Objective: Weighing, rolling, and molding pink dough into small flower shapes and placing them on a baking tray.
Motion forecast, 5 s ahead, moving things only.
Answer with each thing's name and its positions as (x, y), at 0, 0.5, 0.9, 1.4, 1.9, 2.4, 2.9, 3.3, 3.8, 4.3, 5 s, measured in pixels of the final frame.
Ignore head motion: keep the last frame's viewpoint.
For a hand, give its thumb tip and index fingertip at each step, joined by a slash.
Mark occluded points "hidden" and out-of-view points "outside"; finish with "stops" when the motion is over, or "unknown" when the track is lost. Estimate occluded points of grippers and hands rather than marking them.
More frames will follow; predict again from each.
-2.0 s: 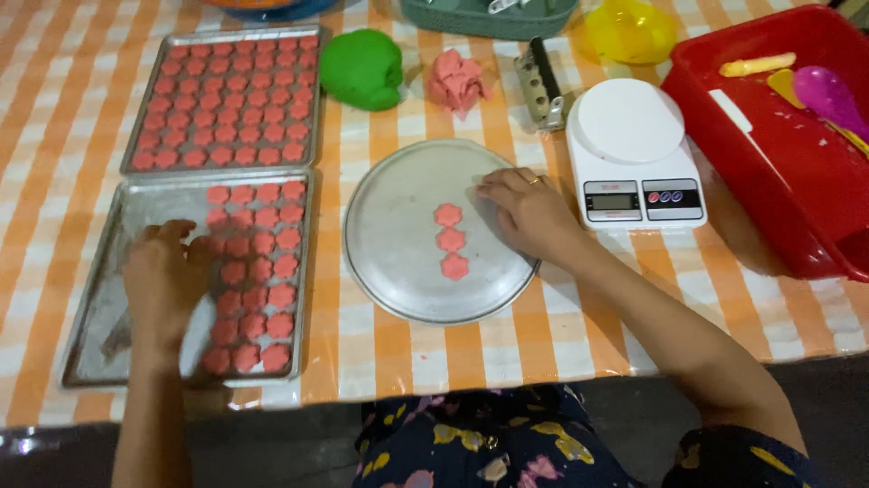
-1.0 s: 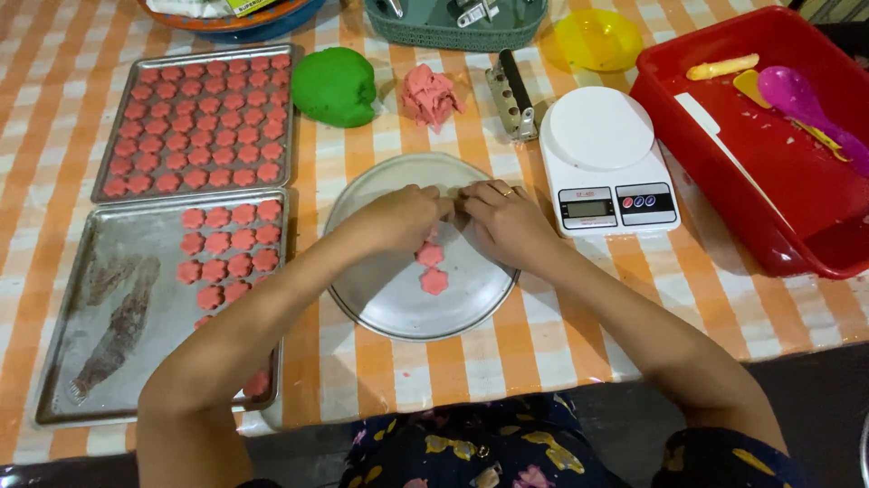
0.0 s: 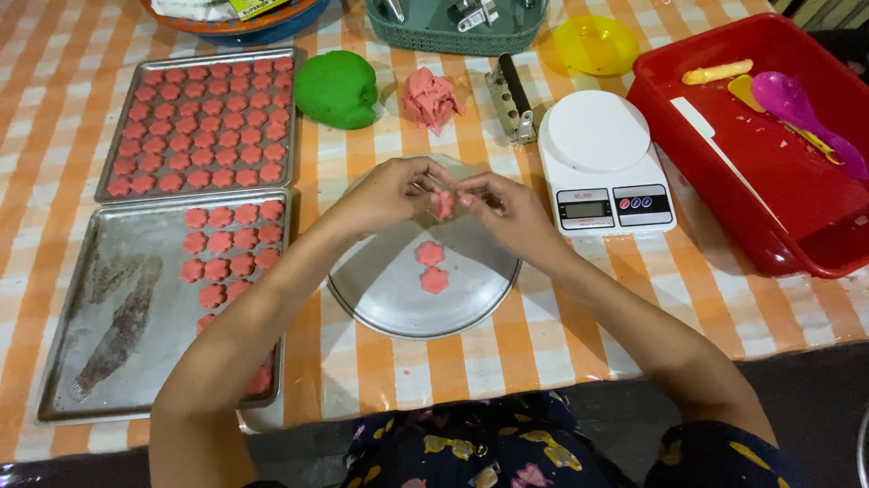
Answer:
pink dough flower: (443, 205) (426, 217) (187, 276) (185, 296) stops
pink dough flower: (430, 253) (430, 253) (430, 253) (430, 253) (430, 253) (430, 253) (430, 253) (430, 253) (437, 257) (436, 251) (314, 230)
left hand: (436, 199)/(450, 179) (426, 211)/(432, 196) (187, 272)/(185, 264) (177, 301)/(172, 294) (177, 304)/(181, 292) (179, 312)/(178, 295) (327, 255)/(337, 248) (439, 270)/(440, 264) (436, 253)/(438, 253) (429, 252)/(446, 243) (315, 232)/(326, 210)
right hand: (463, 204)/(454, 191) (469, 194)/(458, 187) (466, 199)/(459, 200) (467, 203)/(457, 203) (469, 204)/(458, 203) (472, 207)/(458, 202) (456, 231)/(442, 227) (466, 238)/(452, 226) (470, 224)/(466, 218) (471, 224)/(465, 215) (445, 248)/(441, 244)

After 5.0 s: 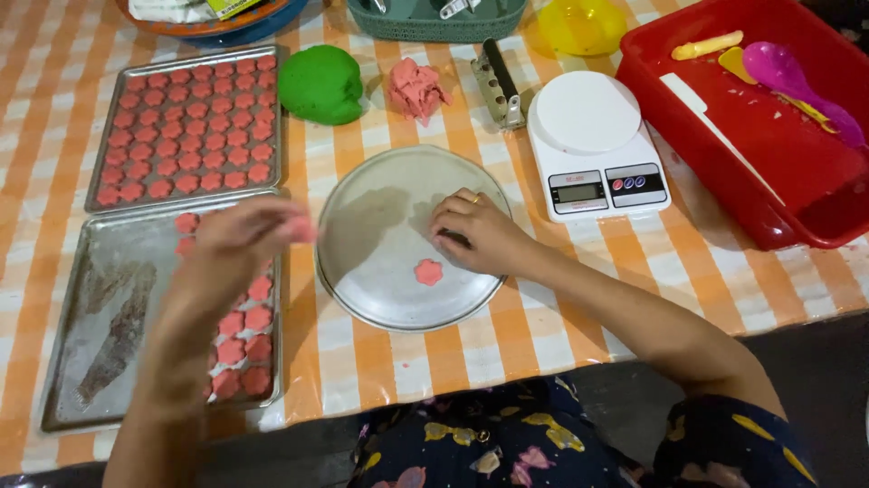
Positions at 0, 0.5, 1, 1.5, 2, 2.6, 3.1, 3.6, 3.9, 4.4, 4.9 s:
pink dough flower: (300, 229) (165, 343) (180, 330) stops
pink dough flower: (428, 272) (428, 272) (428, 272) (428, 272) (430, 274) (434, 275) (281, 292) (175, 360) (180, 359) (186, 355) (171, 365)
left hand: (301, 231)/(312, 208) (158, 342)/(155, 337) (172, 328)/(174, 324) (159, 328)/(150, 309) (421, 279)/(434, 268) (435, 274)/(444, 257) (276, 302)/(286, 281) (175, 358)/(168, 355) (180, 355)/(177, 353) (173, 360)/(174, 354) (283, 293)/(278, 265)
right hand: (437, 240)/(433, 237) (437, 243)/(426, 237) (437, 242)/(426, 237) (443, 235)/(424, 244) (447, 231)/(431, 234) (444, 235)/(437, 232) (446, 230)/(430, 235) (448, 228)/(430, 234) (449, 229)/(430, 233) (448, 230)/(434, 234) (402, 115)/(390, 63)

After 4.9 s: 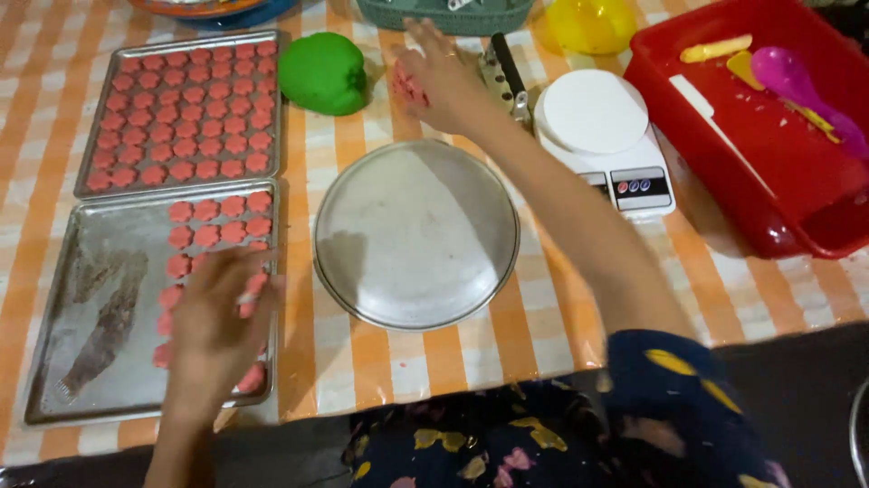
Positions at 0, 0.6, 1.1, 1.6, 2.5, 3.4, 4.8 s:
rough pink dough lump: (410, 84) (398, 84) (438, 74) (407, 40) (438, 87) (429, 83) (426, 84)
white spatula: (721, 134) (721, 134) (721, 134) (721, 134) (714, 127) (607, 86) (444, 121)
left hand: (278, 282)/(273, 253) (401, 147)/(408, 134) (451, 83)/(436, 55) (396, 11)/(404, 3) (456, 99)/(434, 68) (456, 108)/(419, 59) (417, 116)/(405, 98)
right hand: (404, 104)/(394, 50) (394, 57)/(408, 58) (485, 10)/(470, 1) (773, 160)/(769, 146) (737, 144)/(725, 147) (633, 129)/(660, 99) (459, 123)/(457, 114)

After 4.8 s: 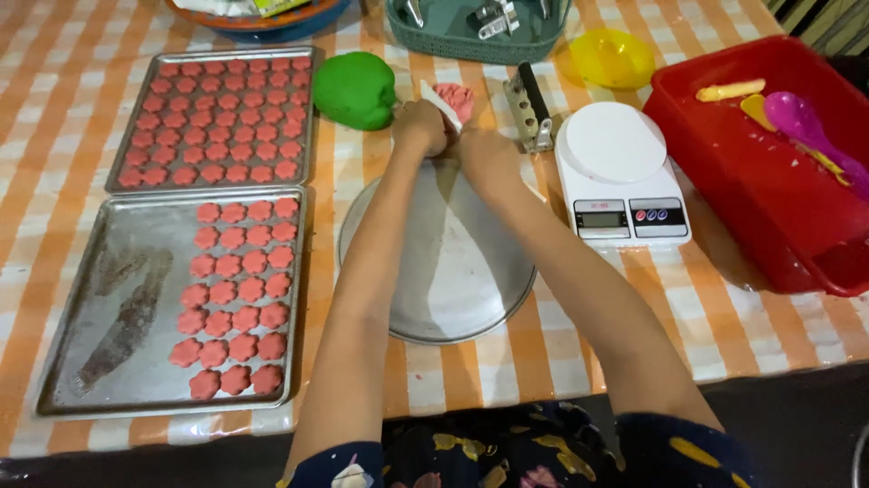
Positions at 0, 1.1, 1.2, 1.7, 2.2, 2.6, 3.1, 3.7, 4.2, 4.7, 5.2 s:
pink dough portion: hidden (476, 72) (533, 74) (629, 136) (618, 138) stops
small pink dough piece: hidden hidden hidden hidden hidden hidden hidden hidden hidden (457, 86) (604, 140)
white spatula: (475, 140) (490, 137) (531, 168) (599, 250) (526, 158) (516, 120) (488, 131) (478, 136) (460, 117) (494, 83) (833, 132)
left hand: (438, 135)/(428, 118) (496, 88)/(483, 52) (545, 90)/(542, 63) (641, 128)/(658, 76) (458, 141)/(457, 95) (448, 121)/(456, 82) (441, 135)/(434, 118) (438, 127)/(437, 122) (436, 127)/(441, 119) (467, 102)/(462, 106) (582, 133)/(603, 114)
right hand: (480, 145)/(478, 136) (477, 156)/(485, 136) (540, 187)/(512, 159) (608, 261)/(589, 251) (533, 165)/(529, 151) (515, 127)/(513, 111) (492, 139)/(495, 144) (476, 142)/(477, 144) (469, 129)/(469, 133) (496, 108)/(492, 95) (823, 140)/(825, 140)

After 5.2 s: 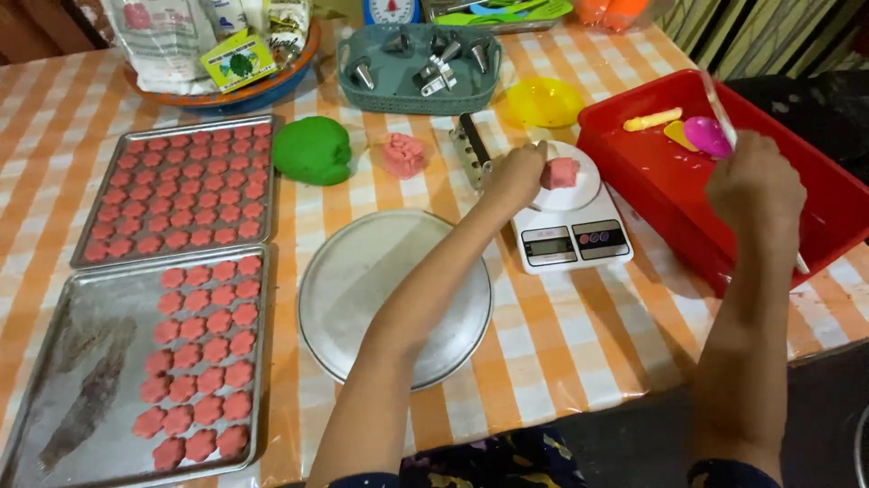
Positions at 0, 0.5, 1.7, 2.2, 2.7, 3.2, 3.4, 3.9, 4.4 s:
pink dough portion: (562, 172) (562, 172) (465, 342) (487, 263) (476, 280) (484, 222) (483, 223) (462, 272) (448, 274)
white spatula: (740, 152) (711, 221) (674, 193) stops
left hand: (526, 171)/(543, 152) (531, 133)/(569, 77) (455, 379)/(437, 281) (425, 224)/(446, 193) (398, 216)/(415, 106) (498, 236)/(451, 197) (448, 180)/(441, 196) (413, 169)/(455, 146) (372, 251)/(386, 171)
right hand: (729, 160)/(733, 160) (611, 165)/(610, 139) (517, 324)/(480, 303) (485, 326)/(471, 276) (467, 187)/(470, 239) (523, 160)/(490, 208) (513, 158)/(473, 174) (511, 197)/(454, 253) (436, 212)/(426, 262)

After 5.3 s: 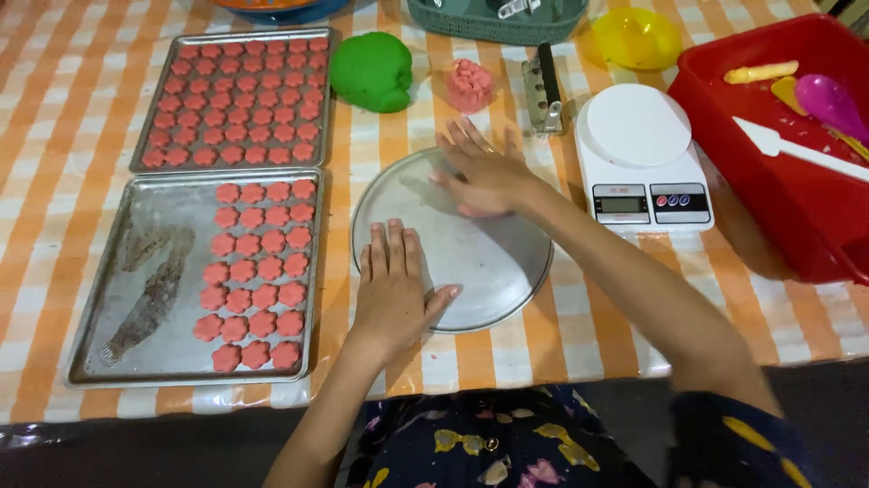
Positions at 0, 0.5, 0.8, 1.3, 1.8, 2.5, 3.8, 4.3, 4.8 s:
right hand: (426, 179)/(433, 144) (466, 201)/(456, 172) (397, 207)/(399, 163) (389, 189)/(395, 151) (438, 174)/(437, 140) (392, 195)/(391, 146) (388, 228)/(379, 179) (403, 207)/(395, 172) (420, 216)/(416, 203)

